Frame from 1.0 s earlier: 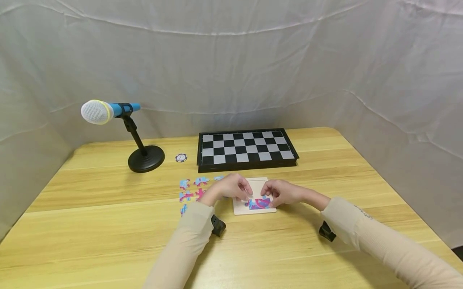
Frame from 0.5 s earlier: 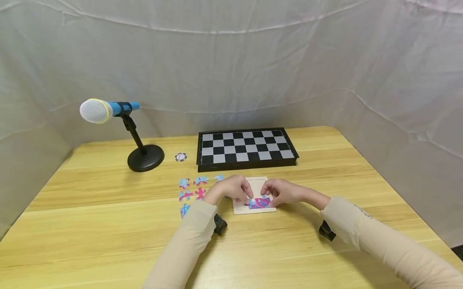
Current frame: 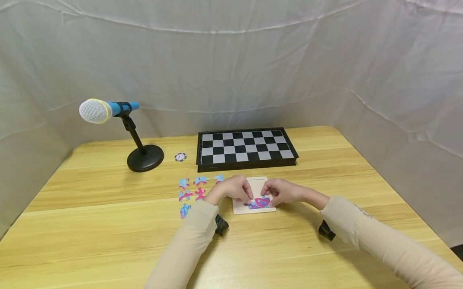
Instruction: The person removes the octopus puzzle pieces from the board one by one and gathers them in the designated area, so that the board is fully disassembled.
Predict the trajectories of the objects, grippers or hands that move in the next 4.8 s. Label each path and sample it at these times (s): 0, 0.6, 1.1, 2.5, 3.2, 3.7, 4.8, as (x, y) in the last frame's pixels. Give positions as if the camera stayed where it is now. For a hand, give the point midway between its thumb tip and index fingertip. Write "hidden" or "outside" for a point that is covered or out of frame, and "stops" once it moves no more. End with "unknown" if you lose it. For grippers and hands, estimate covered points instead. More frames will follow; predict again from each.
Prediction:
blue and pink puzzle piece: (253, 204) (254, 204) (253, 204) (235, 201) (216, 203) (206, 206) (203, 209)
left hand: (251, 201) (252, 201) (251, 199) (232, 196) (215, 197) (204, 200) (202, 199)

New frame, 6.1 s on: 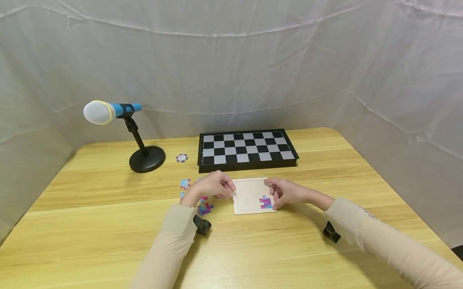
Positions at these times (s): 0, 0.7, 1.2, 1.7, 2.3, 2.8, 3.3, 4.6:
purple and blue corner puzzle piece: (265, 202) (265, 202) (265, 202) (265, 202) (265, 202) (266, 202) (267, 202) (244, 198)
left hand: (234, 194) (254, 195) (260, 196) (261, 197) (264, 196) (266, 195) (266, 195) (243, 191)

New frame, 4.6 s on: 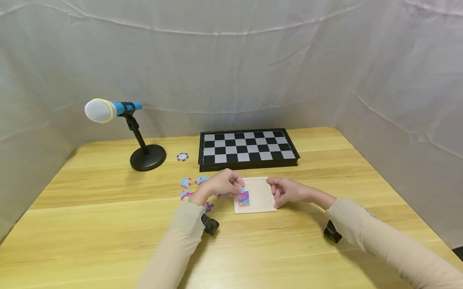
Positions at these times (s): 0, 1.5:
purple and blue corner puzzle piece: (244, 197) (226, 206)
left hand: (243, 190) (225, 200)

